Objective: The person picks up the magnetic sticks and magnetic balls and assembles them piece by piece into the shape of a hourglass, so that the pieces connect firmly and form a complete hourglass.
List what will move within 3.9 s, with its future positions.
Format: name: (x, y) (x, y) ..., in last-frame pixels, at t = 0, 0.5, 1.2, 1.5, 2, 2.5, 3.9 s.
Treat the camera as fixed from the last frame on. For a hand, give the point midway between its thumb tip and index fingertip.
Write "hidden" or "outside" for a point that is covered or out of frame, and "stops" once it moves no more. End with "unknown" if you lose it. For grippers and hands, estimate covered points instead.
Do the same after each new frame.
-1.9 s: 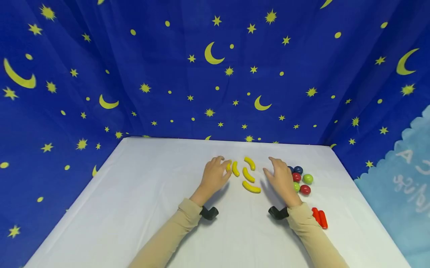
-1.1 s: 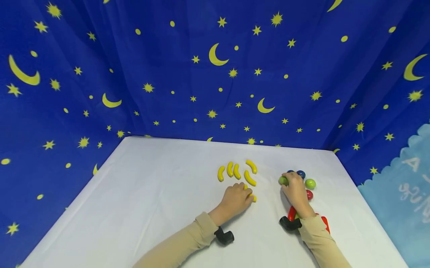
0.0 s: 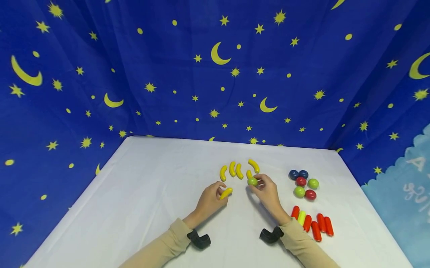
yellow curved magnetic stick: (226, 193) (226, 194) (225, 196) (224, 196) (223, 195) (221, 193) (218, 216)
green magnetic ball: (253, 182) (237, 190) (235, 193) (235, 193) (233, 192) (230, 189) hidden
right hand: (250, 182) (235, 190) (244, 179) (249, 178) (257, 175) (251, 180) (265, 183)

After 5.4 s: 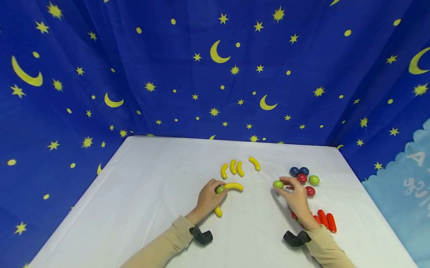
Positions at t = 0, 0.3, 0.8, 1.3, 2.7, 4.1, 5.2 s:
yellow curved magnetic stick: (218, 211) (219, 212) (220, 212) (224, 222) (226, 218) (229, 226) (233, 226)
yellow curved magnetic stick: hidden hidden hidden (227, 191) (225, 188) (220, 194) (214, 212)
yellow curved magnetic stick: (255, 163) (255, 163) (255, 163) (255, 163) (255, 179) (241, 192) (233, 190)
green magnetic ball: hidden hidden hidden (220, 205) (219, 204) (218, 214) (218, 219)
green magnetic ball: (278, 185) (256, 190) (245, 190) (240, 191) (236, 187) (228, 190) (220, 191)
right hand: (276, 184) (254, 188) (244, 190) (239, 187) (257, 182) (246, 194) (308, 193)

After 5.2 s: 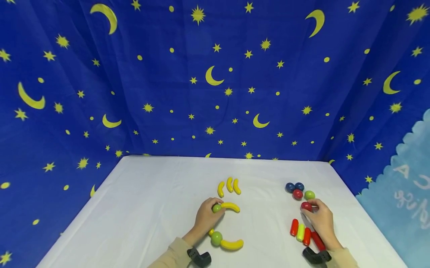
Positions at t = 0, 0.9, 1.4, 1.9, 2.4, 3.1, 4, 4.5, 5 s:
yellow curved magnetic stick: (232, 245) (232, 242) (233, 241) (233, 240) (233, 239) (233, 238) (231, 235) (242, 223) (246, 220)
yellow curved magnetic stick: (212, 231) (211, 229) (211, 229) (211, 228) (211, 229) (211, 229) (211, 228) (219, 225) (223, 222)
yellow curved magnetic stick: (230, 206) (230, 203) (229, 202) (229, 201) (227, 200) (224, 201) (224, 200) (230, 201) (233, 199)
green magnetic ball: (216, 238) (217, 237) (217, 236) (218, 235) (217, 235) (218, 235) (218, 234) (231, 230) (235, 227)
red magnetic ball: (306, 207) (264, 205) (241, 207) (240, 206) (239, 206) (236, 203) (235, 203) (241, 206) (244, 204)
right hand: (305, 207) (261, 204) (238, 207) (237, 207) (235, 186) (237, 187) (229, 235) (237, 222) (241, 216)

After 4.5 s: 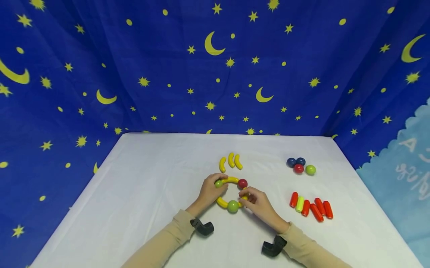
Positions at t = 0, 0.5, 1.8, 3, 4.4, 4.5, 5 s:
red straight magnetic stick: (328, 210) (328, 210) hidden (317, 191) (253, 175) stops
right hand: (238, 198) (242, 193) (307, 192) (316, 185) (258, 173) (267, 175) (306, 188)

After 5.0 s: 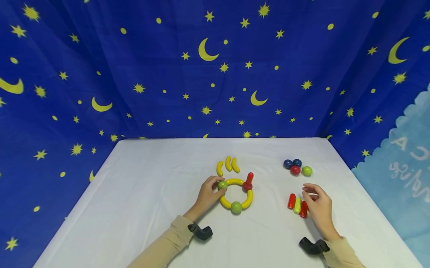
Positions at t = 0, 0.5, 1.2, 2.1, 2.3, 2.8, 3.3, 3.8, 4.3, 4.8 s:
yellow curved magnetic stick: (249, 199) (249, 199) (249, 199) hidden hidden (246, 185) (237, 180) stops
yellow curved magnetic stick: (225, 203) (225, 203) (225, 203) (225, 203) (224, 204) (240, 209) (251, 198) (253, 191) (255, 184) (255, 184)
yellow curved magnetic stick: (235, 182) (235, 182) (235, 182) (235, 182) (232, 182) (225, 188) (228, 202) (245, 205) stops
green magnetic ball: (236, 208) (236, 208) (236, 208) (236, 208) (237, 210) (250, 200) (247, 184) (243, 179) stops
green magnetic ball: (222, 185) (222, 185) (223, 185) (223, 185) (223, 190) (226, 203) (241, 206) (258, 199) stops
red magnetic ball: (247, 186) (247, 186) (247, 186) (247, 186) (245, 186) (235, 181) (225, 185) (231, 197) stops
red straight magnetic stick: (250, 178) (250, 178) (250, 178) (250, 178) (248, 178) (236, 172) (226, 179) (233, 190) stops
red straight magnetic stick: (318, 203) (319, 201) (274, 190) (240, 201) (242, 201) (256, 191) (249, 174) (244, 171) stops
left hand: (224, 185) (224, 185) (224, 185) (224, 184) (222, 184) (225, 186) (226, 183) (232, 195) stops
right hand: (303, 188) (315, 199) (270, 184) (233, 201) (235, 203) (249, 192) (245, 177) (240, 173) (256, 175) (299, 194)

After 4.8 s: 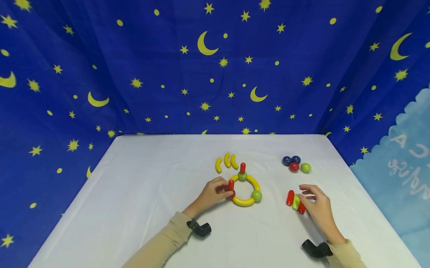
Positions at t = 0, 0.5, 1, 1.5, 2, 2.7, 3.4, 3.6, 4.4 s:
red magnetic ball: (294, 167) (294, 167) (294, 167) (294, 167) (294, 167) (294, 167) (295, 169) (282, 165) (261, 180)
red straight magnetic stick: (312, 210) (312, 209) (303, 195) (262, 183) (259, 187) stops
right hand: (298, 191) (309, 207) (301, 192) (259, 183) (254, 186) (289, 161) (291, 168) (279, 164) (257, 181)

